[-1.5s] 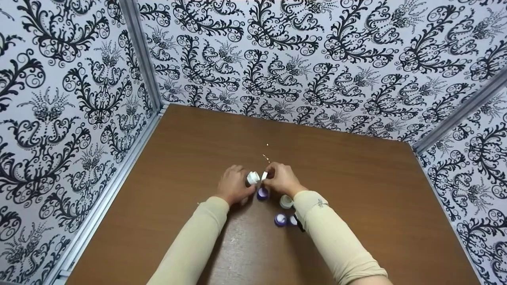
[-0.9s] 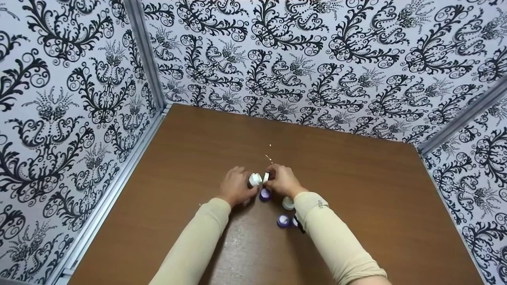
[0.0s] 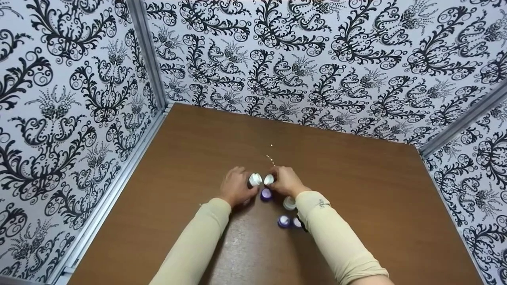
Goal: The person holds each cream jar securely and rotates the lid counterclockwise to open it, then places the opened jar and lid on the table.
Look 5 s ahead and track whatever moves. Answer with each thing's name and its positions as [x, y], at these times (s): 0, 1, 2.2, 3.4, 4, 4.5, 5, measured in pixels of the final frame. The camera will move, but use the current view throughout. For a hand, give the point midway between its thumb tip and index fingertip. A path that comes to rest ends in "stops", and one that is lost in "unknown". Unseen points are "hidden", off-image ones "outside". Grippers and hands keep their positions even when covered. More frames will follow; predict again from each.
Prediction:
left hand: [256, 185] [255, 186] [257, 186] [252, 187] [265, 199] stops
right hand: [270, 183] [274, 186] [279, 183] [279, 193] [277, 195] [277, 196] [270, 195]

